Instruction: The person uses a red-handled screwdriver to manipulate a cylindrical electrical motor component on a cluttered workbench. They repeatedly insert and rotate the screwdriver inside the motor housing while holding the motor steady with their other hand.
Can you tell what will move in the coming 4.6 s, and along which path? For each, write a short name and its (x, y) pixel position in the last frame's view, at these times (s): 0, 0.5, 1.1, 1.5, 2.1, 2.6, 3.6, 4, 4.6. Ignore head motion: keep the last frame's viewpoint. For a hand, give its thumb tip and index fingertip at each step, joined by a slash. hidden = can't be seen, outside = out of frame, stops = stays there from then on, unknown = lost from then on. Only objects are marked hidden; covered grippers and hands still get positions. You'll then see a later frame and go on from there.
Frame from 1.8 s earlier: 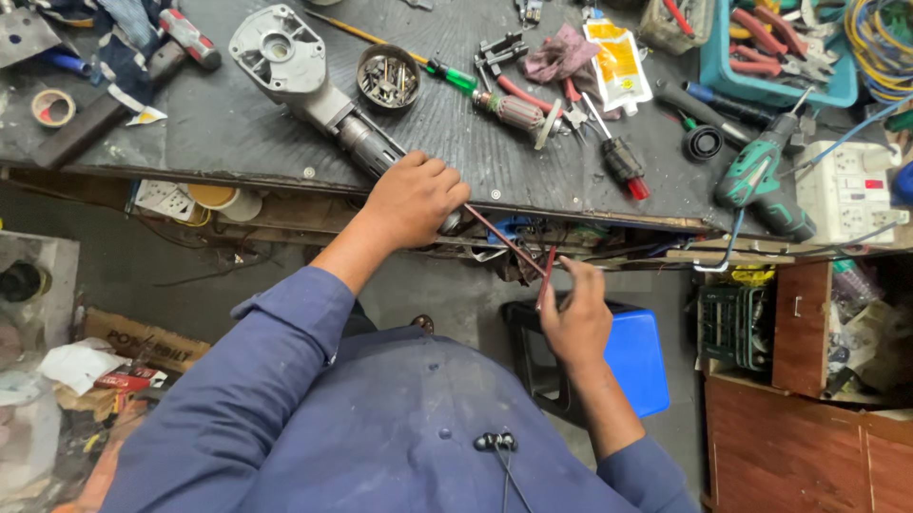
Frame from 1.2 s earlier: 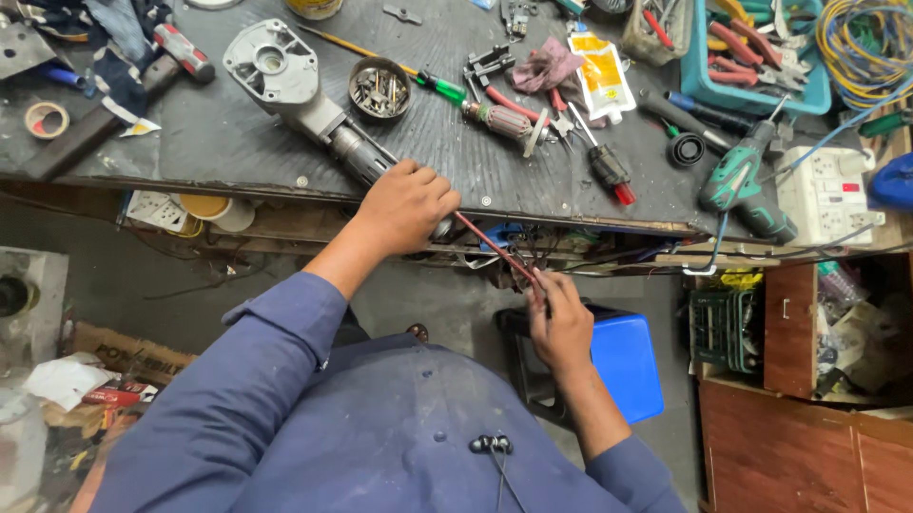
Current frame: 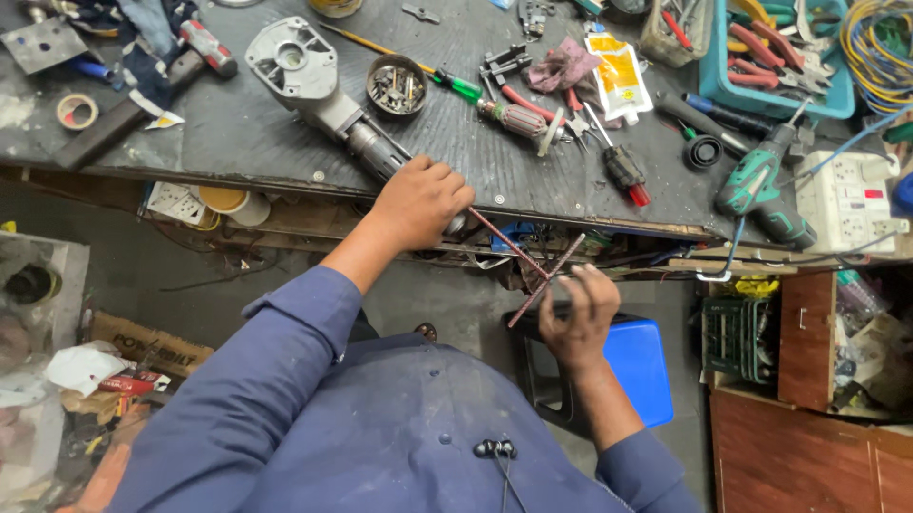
red T-handle screwdriver: (504, 238) (494, 233) (466, 211) (477, 235) (481, 246) (462, 213) (463, 221) (461, 239) (457, 211)
left hand: (448, 211)/(456, 203) (459, 207)/(458, 202) (300, 127)/(347, 49) (309, 115)/(340, 62) (309, 119)/(340, 70) (311, 125)/(353, 74) (330, 104)/(335, 73) (327, 110)/(335, 73) (316, 121)/(349, 64)
right hand: (546, 286)/(561, 274) (538, 253)/(532, 251) (523, 257)/(530, 258) (554, 262)/(536, 283) (546, 260)/(524, 272) (500, 302)/(517, 249) (537, 267)/(534, 288) (531, 271)/(540, 291) (539, 247)/(590, 238)

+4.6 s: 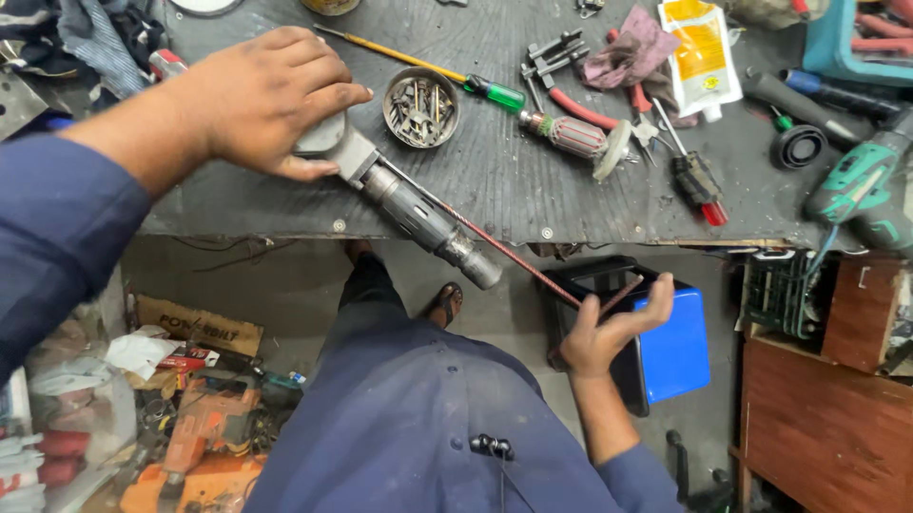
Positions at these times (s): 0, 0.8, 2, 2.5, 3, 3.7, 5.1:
grey metal drill gearbox housing: (362, 167) (361, 165) (358, 165) (354, 165) (371, 209) (345, 192) (372, 179)
red T-handle screwdriver: (499, 247) (494, 239) (488, 277) (464, 249) (486, 254) (487, 247) (545, 270)
left hand: (329, 166)/(362, 92) (326, 172)/(353, 93) (324, 174)/(349, 108) (341, 179)/(389, 94) (419, 196)/(431, 98) (298, 172)/(276, 49) (273, 173)/(274, 21)
right hand: (598, 297)/(658, 282) (557, 291)/(577, 288) (570, 323)/(583, 343) (540, 313)/(552, 336) (562, 294)/(575, 324) (587, 279)/(560, 287) (643, 329)/(611, 342)

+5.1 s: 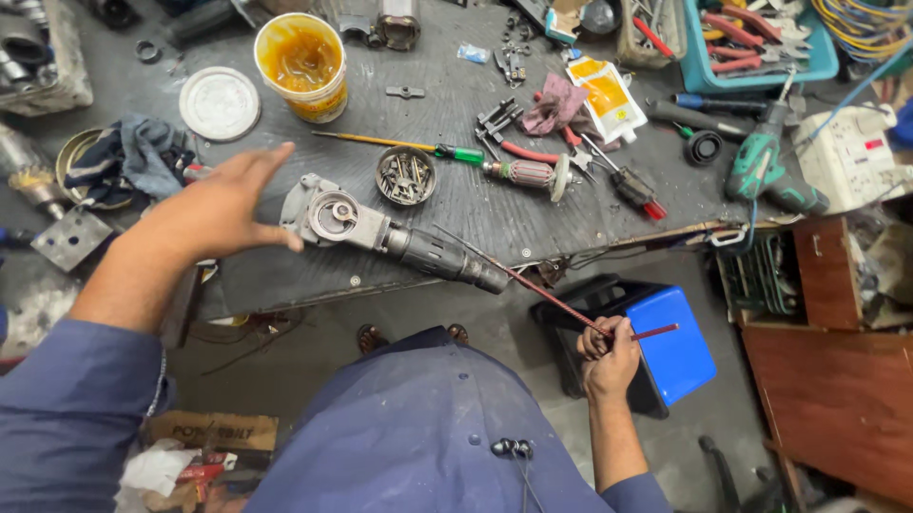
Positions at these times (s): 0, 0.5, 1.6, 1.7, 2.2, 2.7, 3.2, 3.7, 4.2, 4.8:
grey metal drill gearbox housing: (385, 235) (385, 235) (385, 235) (385, 235) (382, 233) (386, 235) (374, 224) (357, 213) stops
red T-handle screwdriver: (535, 288) (508, 286) (485, 290) (483, 288) (486, 286) (493, 286) (488, 279) (479, 272) (483, 268) (475, 265)
left hand: (305, 247)/(294, 137) (421, 302)/(411, 294) (398, 253)/(400, 254) (399, 257)/(399, 258) (367, 265)/(376, 182) (391, 269)/(394, 200) (389, 249)/(393, 203) (441, 275)/(457, 229) (452, 257)/(442, 234) (456, 263)/(443, 233)
right hand: (628, 317)/(605, 335) (590, 325)/(588, 341) (556, 329)/(575, 329) (557, 313)/(573, 321) (546, 325)/(568, 326) (584, 294)/(568, 290) (593, 287)/(575, 278) (580, 277)/(549, 282) (543, 307)/(559, 283) (570, 276)/(540, 286)

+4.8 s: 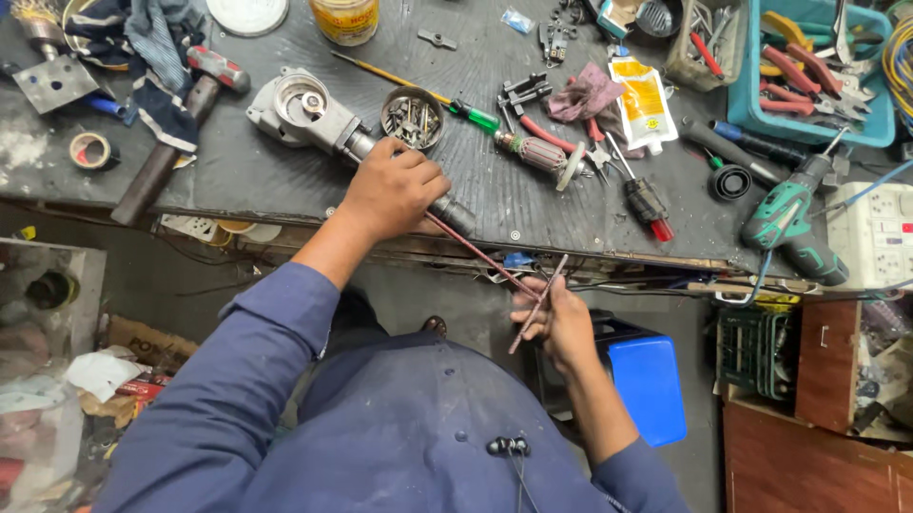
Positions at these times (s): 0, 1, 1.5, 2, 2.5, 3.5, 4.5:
red T-handle screwdriver: (464, 242) (450, 263) (448, 251) (451, 255) (446, 246) (445, 248) (439, 255)
left hand: (441, 226)/(436, 189) (434, 232)/(433, 198) (428, 235)/(438, 196) (425, 231)/(435, 203) (425, 230)/(431, 203) (425, 199)/(427, 199) (417, 226)/(429, 205)
right hand: (557, 278)/(525, 283) (532, 319)/(556, 305) (492, 310)/(503, 302) (526, 312)/(554, 295) (474, 314)/(492, 291) (503, 335)/(489, 304) (500, 293)/(485, 304)

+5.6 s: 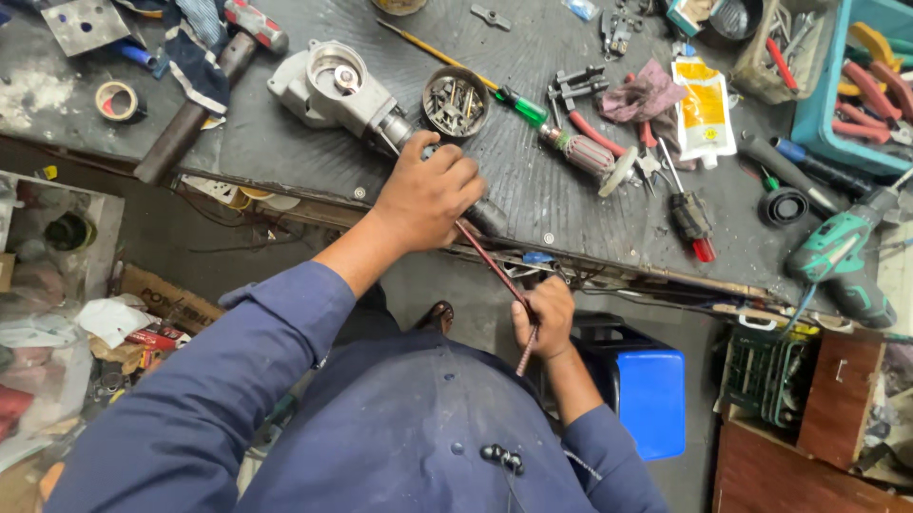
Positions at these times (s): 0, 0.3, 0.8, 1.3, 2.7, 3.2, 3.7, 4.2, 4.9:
grey metal drill gearbox housing: (385, 121) (381, 128) (380, 131) (380, 126) (378, 130) (380, 127) (382, 126) (377, 120) (366, 109)
red T-handle screwdriver: (471, 239) (470, 240) (475, 229) (488, 254) (464, 244) (475, 228) (487, 245) (483, 277) (491, 313)
left hand: (457, 216)/(473, 186) (461, 234)/(486, 182) (337, 43)/(353, 72) (330, 48)/(350, 69) (330, 47)/(347, 63) (349, 63)/(351, 71) (334, 78)/(350, 69) (328, 78)/(349, 69) (327, 76)/(346, 62)
right hand: (513, 299)/(522, 301) (521, 297)/(530, 295) (551, 285)/(560, 280) (541, 307)/(560, 309) (523, 320)/(564, 274) (546, 284)/(561, 282) (577, 274)/(576, 295) (545, 309)/(553, 314) (551, 335)/(560, 364)

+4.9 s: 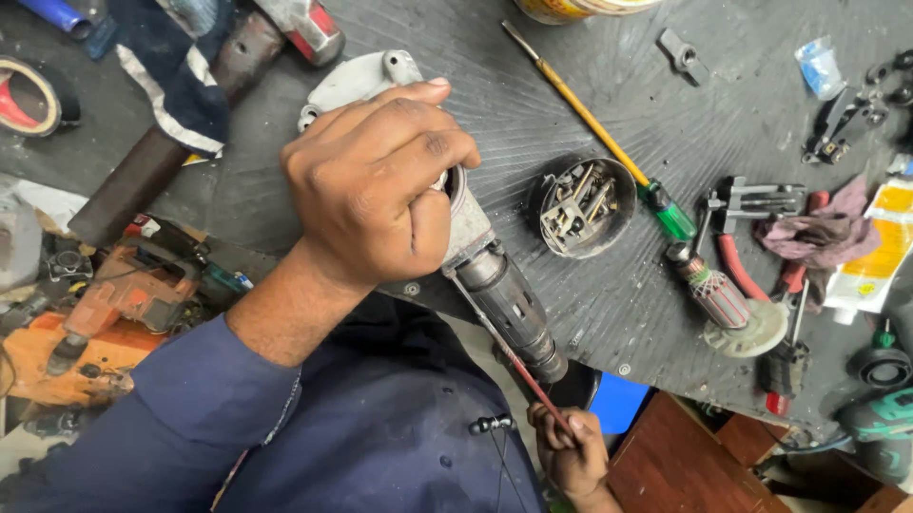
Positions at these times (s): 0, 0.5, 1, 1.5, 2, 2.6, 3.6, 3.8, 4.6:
grey metal drill gearbox housing: (471, 252) (463, 236) (467, 262) (468, 252) (459, 221) (459, 219) (453, 207) (459, 204) (454, 215)
red T-handle screwdriver: (516, 365) (512, 317) (525, 336) (547, 346) (558, 334) (557, 338) (541, 330) (554, 323) (557, 322)
left hand: (416, 169)/(454, 151) (417, 139)/(457, 126) (470, 154)/(498, 152) (535, 401)/(569, 386) (536, 346)/(559, 346) (532, 335)/(553, 336) (511, 347)/(539, 317) (509, 351)/(541, 321) (512, 346)/(544, 324)
right hand: (579, 426)/(576, 449) (565, 392)/(566, 423) (590, 422)/(569, 441) (573, 433)/(562, 432) (581, 405)/(581, 400) (581, 410)/(588, 408) (575, 381)/(557, 427) (597, 405)/(569, 414) (580, 400)/(579, 385)

